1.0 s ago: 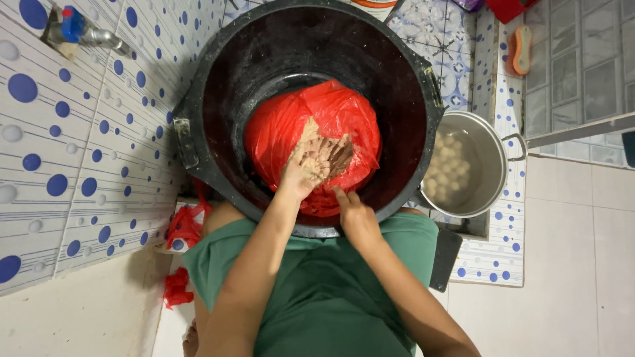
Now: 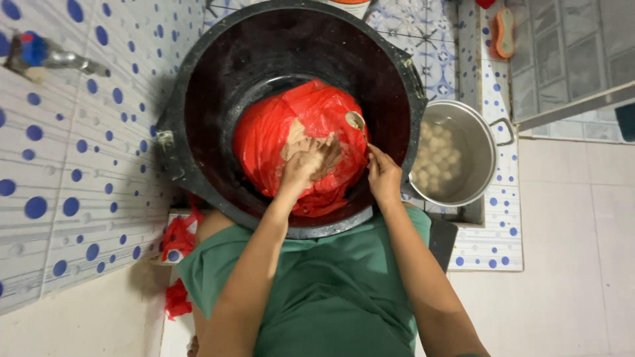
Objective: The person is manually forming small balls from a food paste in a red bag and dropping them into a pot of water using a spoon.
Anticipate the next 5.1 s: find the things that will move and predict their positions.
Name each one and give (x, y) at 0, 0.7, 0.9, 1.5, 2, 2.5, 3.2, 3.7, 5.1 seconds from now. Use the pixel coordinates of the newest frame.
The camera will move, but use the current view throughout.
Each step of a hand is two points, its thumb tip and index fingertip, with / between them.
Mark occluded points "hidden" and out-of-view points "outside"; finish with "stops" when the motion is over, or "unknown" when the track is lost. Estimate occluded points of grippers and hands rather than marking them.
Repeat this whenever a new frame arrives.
metal spoon: (364, 137) (363, 139) (363, 139) (363, 138) (363, 137) (360, 142) (333, 172) (342, 191) (365, 137)
small ball of beige food paste: hidden hidden hidden (315, 171) (317, 171) (314, 172) (309, 172) (327, 177) hidden
left hand: (319, 157)/(313, 155) (324, 167)/(315, 166) (316, 162)/(317, 162) (336, 174)/(327, 178) (337, 180)/(327, 169) (329, 167)/(327, 171) (317, 168)/(322, 171) (314, 183)/(313, 181) (315, 164)/(319, 159)
right hand: (372, 154)/(368, 144) (372, 155)/(368, 145) (371, 154)/(368, 145) (372, 155)/(369, 146) (372, 155)/(369, 145) (369, 161)/(365, 151) (354, 196)/(348, 184) (362, 205)/(356, 200) (377, 157)/(372, 145)

